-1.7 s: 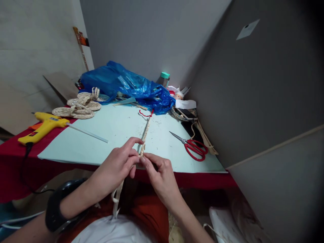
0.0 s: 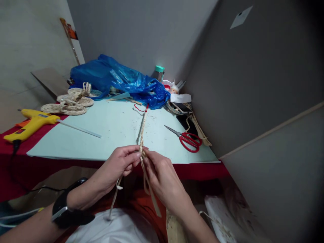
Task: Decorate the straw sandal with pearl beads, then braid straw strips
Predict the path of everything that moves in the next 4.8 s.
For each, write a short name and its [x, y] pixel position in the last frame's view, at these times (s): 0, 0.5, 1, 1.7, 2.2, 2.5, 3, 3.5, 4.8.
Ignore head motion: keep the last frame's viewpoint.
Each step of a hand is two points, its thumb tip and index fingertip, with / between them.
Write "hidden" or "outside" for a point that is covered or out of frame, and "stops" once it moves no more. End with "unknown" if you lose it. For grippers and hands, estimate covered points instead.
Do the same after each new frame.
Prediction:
braided straw strip: [141, 145] [142, 148] [136, 146] [139, 150] [143, 150] [144, 150] [142, 150] [138, 150] [141, 155]
left hand: [145, 153]/[146, 156] [145, 155]/[147, 158] [142, 153]/[145, 153] [131, 165]/[131, 177] [134, 163]/[137, 168] [147, 157]/[148, 160] [145, 159]/[145, 167] [141, 158]/[146, 159] [138, 190]/[145, 182]
right hand: [146, 160]/[136, 155] [144, 173]/[137, 171] [141, 153]/[135, 151] [139, 158]/[134, 168] [142, 158]/[135, 163] [143, 159]/[134, 162] [150, 172]/[144, 172] [151, 164]/[145, 162] [140, 166]/[136, 168]

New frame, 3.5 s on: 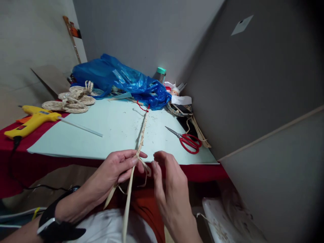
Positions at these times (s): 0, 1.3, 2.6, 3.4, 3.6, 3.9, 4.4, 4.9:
braided straw strip: [139, 150] [142, 155] [139, 154] [140, 155] [139, 154] [142, 157] [145, 160] [141, 159]
left hand: [143, 158]/[148, 159] [139, 189]/[145, 181] [142, 167]/[143, 164] [132, 176]/[127, 191] [134, 191]/[137, 197] [131, 178]/[131, 184] [143, 169]/[144, 161] [144, 170]/[141, 175]
right hand: [152, 164]/[146, 161] [141, 165]/[136, 168] [149, 174]/[144, 171] [139, 167]/[135, 182] [136, 170]/[126, 171] [141, 170]/[131, 173] [143, 172]/[133, 165] [150, 183]/[142, 181]

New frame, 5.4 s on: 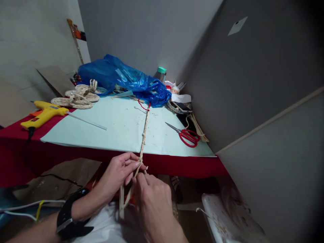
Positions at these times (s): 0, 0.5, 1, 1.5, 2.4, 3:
left hand: [144, 161]/[141, 164] [140, 164]/[139, 165] [136, 173]/[137, 181] [140, 158]/[139, 158] [143, 163]/[143, 167] [141, 160]/[141, 159]
right hand: [138, 179]/[136, 181] [139, 159]/[131, 162] [140, 160]/[133, 161] [142, 164]/[135, 158] [140, 180]/[136, 181] [136, 169]/[134, 166]

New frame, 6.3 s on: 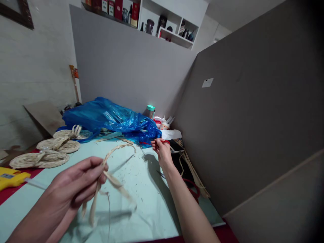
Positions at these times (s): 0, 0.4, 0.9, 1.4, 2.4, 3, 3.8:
braided straw strip: [106, 159] [143, 139] [145, 148] [143, 147] [138, 150] [139, 144] [143, 151]
red tie cord: [148, 144] [152, 144] [151, 145] [146, 145] [138, 135] [133, 137] [141, 147]
left hand: [103, 166]/[103, 165] [149, 139]/[142, 144] [145, 151]/[145, 147] [143, 152]/[149, 148] [143, 145]/[143, 148] [141, 145]/[140, 147] [142, 150]/[144, 150]
right hand: [156, 137]/[154, 141] [156, 140]/[152, 143] [152, 142]/[147, 146] [146, 147]/[140, 147] [143, 132]/[140, 129] [140, 144]/[134, 137] [144, 155]/[143, 157]

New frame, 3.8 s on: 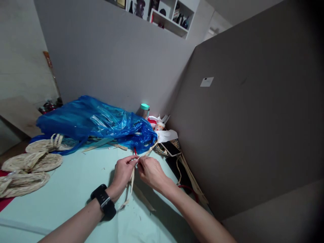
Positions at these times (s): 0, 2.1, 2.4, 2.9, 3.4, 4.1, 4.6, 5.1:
braided straw strip: [139, 159] [132, 174] [136, 156] [137, 158] [136, 158] [136, 165] stops
left hand: [137, 159]/[139, 158] [135, 155]/[134, 155] [137, 157]/[138, 160] [140, 162]/[140, 162] [141, 162]/[139, 163] [139, 167]/[140, 165] [141, 170]/[142, 163] [141, 169]/[138, 164]
right hand: [140, 165]/[139, 165] [122, 143]/[121, 140] [140, 158]/[139, 154] [142, 162]/[140, 164] [140, 161]/[138, 162] [156, 172]/[151, 169] [159, 174]/[156, 171] [142, 174]/[139, 172]

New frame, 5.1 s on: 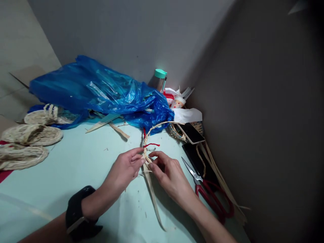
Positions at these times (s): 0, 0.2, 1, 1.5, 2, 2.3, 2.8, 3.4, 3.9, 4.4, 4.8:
braided straw strip: [145, 150] [144, 150] [145, 152] [143, 150] [140, 150] [139, 151] [143, 151] [141, 150] stops
red-handled scissors: [207, 190] [207, 190] [207, 190] [207, 190] [207, 190] [207, 190] [207, 190] [207, 190] [197, 191] [175, 205] [170, 212]
left hand: [148, 158]/[146, 149] [150, 158]/[146, 150] [149, 161]/[147, 150] [147, 161]/[146, 151] [142, 162]/[144, 153] [143, 164]/[146, 155] [147, 164]/[148, 153] [147, 163]/[145, 155] [146, 164]/[144, 159] [145, 162]/[144, 158] [144, 161]/[143, 159]
right hand: [150, 164]/[146, 159] [151, 164]/[147, 160] [148, 172]/[145, 182] [144, 188]/[139, 185] outside [147, 168]/[144, 164] [155, 178]/[151, 182] [168, 185]/[161, 185] [202, 198]/[199, 185] [173, 213]/[174, 186] [161, 222]/[166, 196]

